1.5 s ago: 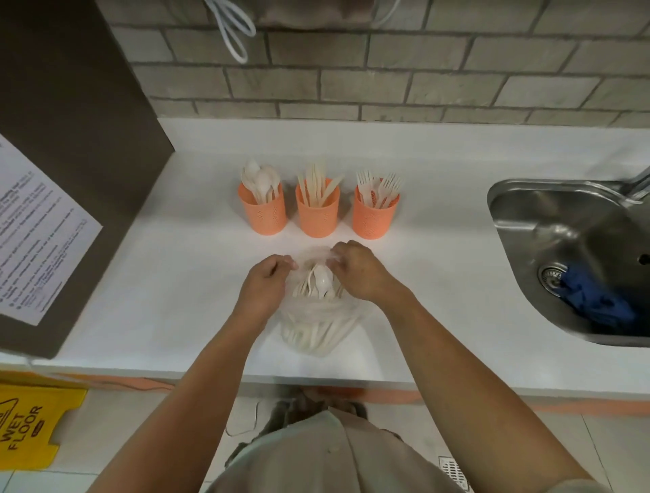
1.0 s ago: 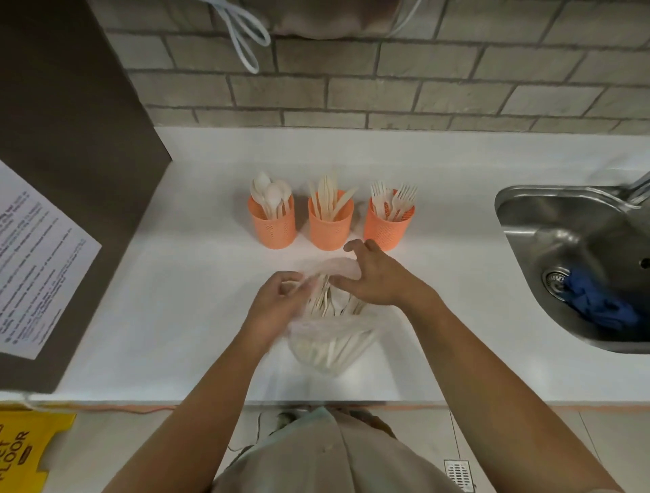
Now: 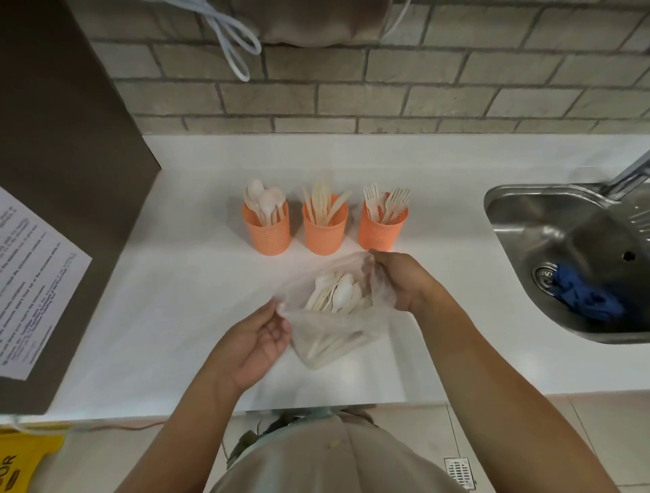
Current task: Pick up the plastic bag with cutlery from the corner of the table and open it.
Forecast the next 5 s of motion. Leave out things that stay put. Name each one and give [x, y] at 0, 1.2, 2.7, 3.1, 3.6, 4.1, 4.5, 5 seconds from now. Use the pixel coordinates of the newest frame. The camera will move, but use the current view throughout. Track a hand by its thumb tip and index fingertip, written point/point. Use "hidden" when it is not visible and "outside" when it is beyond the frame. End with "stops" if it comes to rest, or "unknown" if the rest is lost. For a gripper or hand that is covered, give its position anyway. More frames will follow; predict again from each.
clear plastic bag of cutlery: [335, 308] [330, 321] [335, 326] [330, 323] [330, 325] [327, 322] stops
left hand: [280, 304]/[287, 301] [290, 282]/[300, 284] [333, 289]/[325, 265] [306, 262]/[319, 277] [327, 267]/[324, 271] [329, 256]/[331, 257] [336, 275]/[337, 268] [333, 264]/[333, 247]
right hand: [367, 254]/[370, 264] [380, 303]/[371, 295] [363, 271]/[360, 285] [369, 280]/[368, 283] [366, 309]/[369, 312] [374, 308]/[362, 301] [368, 330]/[373, 336] [361, 340]/[356, 341]

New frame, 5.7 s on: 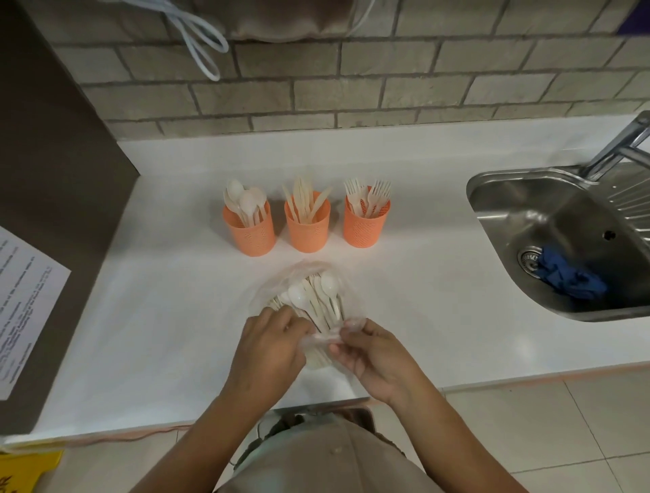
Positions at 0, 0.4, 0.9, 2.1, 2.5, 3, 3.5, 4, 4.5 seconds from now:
clear plastic bag of cutlery: [310, 309] [304, 315] [299, 319] [293, 321] [297, 316] [297, 318] [300, 322] [302, 323] [300, 318]
left hand: [295, 352]/[307, 335] [268, 337]/[271, 316] [276, 338]/[271, 325] [256, 289]/[256, 293] [253, 283]/[258, 299] [276, 279]/[273, 273] [292, 263]/[284, 280] [309, 277]/[309, 269] [299, 257]/[301, 265]
right hand: [336, 335]/[338, 326] [320, 355]/[324, 346] [317, 367]/[318, 364] [296, 286]/[301, 253] [298, 251]/[292, 260] [322, 275]/[323, 273] [342, 290]/[345, 293] [344, 311]/[351, 315] [342, 326]/[342, 329]

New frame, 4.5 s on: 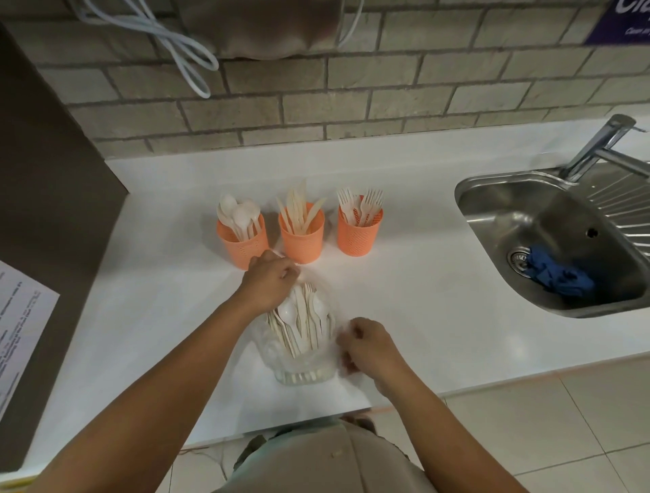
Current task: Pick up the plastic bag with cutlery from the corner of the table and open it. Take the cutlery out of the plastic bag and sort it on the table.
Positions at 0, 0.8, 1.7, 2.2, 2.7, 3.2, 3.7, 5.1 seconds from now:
clear plastic bag of cutlery: [300, 330] [302, 324] [258, 328] [225, 335] stops
left hand: [295, 269]/[298, 277] [302, 338]/[269, 335] [244, 340]/[217, 359] [238, 339]/[229, 345] [235, 335]/[232, 332] [231, 336]/[233, 334] [227, 333]/[227, 337] [231, 333]/[242, 318]
right hand: [342, 336]/[342, 339] [319, 321]/[332, 319] [248, 339]/[272, 333] [248, 337]/[262, 343] [246, 338]/[257, 341] [246, 329]/[255, 335] [253, 332]/[257, 338] [241, 332]/[243, 325]

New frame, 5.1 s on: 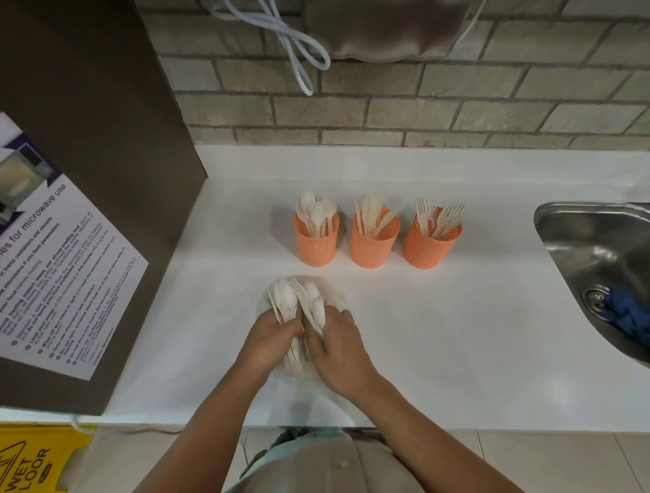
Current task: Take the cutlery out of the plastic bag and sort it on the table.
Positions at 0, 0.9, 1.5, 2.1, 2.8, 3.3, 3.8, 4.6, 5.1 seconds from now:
bunch of white plastic cutlery: [287, 317] [320, 298] [389, 322] [405, 319] [419, 325] [418, 327] [416, 328] [418, 330] [424, 331]
small bunch of white plastic cutlery: [314, 309] [360, 302] [423, 309] [443, 320] [441, 315] [444, 331] [444, 333] [444, 333] [451, 331]
left hand: [298, 326]/[310, 314] [333, 289]/[331, 292] [397, 313]/[387, 311] [407, 309]/[374, 288] [407, 314]/[398, 296] [397, 323]/[389, 309] [392, 318]/[383, 307] [413, 305]/[400, 308] [412, 303]/[401, 309]
right hand: [311, 327]/[309, 320] [350, 305]/[345, 316] [421, 321]/[430, 328] [438, 315]/[456, 328] [441, 321]/[449, 315] [446, 329]/[451, 315] [445, 328]/[450, 315] [438, 330]/[451, 318] [454, 331]/[457, 320]

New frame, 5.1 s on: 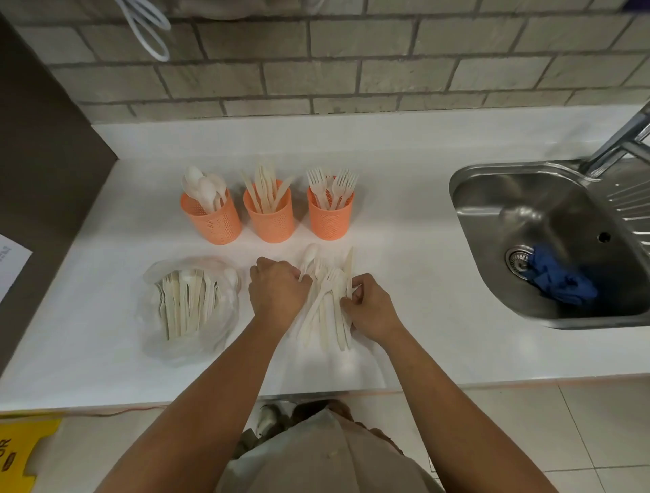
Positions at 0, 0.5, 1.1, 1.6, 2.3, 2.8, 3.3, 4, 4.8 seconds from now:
left hand: [306, 275]/[298, 281] [319, 293]/[297, 298] [317, 288]/[305, 302] [306, 310]/[304, 294] [294, 308]/[283, 289] [193, 303]/[167, 292] [198, 312]/[167, 291] [186, 312]/[165, 289] [179, 307]/[172, 317]
right hand: [346, 299]/[351, 288] [347, 305]/[354, 294] [344, 306]/[349, 305] [338, 312]/[348, 301] [329, 310]/[345, 274] [248, 294]/[235, 289] [207, 301]/[223, 299] [203, 311]/[221, 295] [196, 311]/[229, 291]

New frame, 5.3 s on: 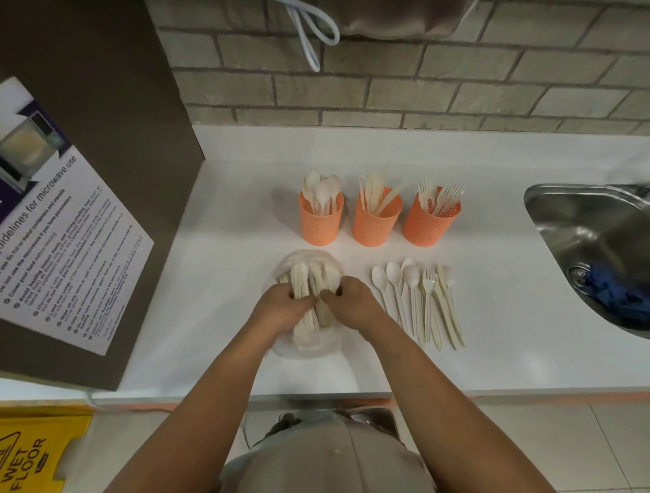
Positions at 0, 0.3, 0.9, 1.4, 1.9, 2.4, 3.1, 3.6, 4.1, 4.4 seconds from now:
handful of white plastic cutlery: [302, 293] [299, 293] [297, 282] [304, 262] [372, 282] [388, 303] [401, 302] [403, 304] [409, 304] [409, 305]
handful of white plastic spoons and cutlery: [326, 285] [321, 288] [324, 266] [382, 239] [398, 277] [419, 286] [439, 286] [444, 298] stops
left hand: [313, 296]/[313, 296] [306, 299]/[307, 295] [298, 286]/[303, 289] [308, 258]/[312, 262] [388, 278]/[378, 275] [390, 296]/[372, 278] [395, 302]/[378, 274] [397, 291]/[376, 270] [404, 283]/[385, 271] [407, 283]/[387, 273]
right hand: [325, 292]/[333, 300] [309, 302]/[333, 294] [324, 282]/[327, 293] [373, 247]/[368, 254] [403, 289]/[407, 298] [428, 289]/[429, 297] [444, 269]/[443, 284] [452, 268]/[450, 282] [469, 268]/[456, 278] [459, 276]/[457, 256]

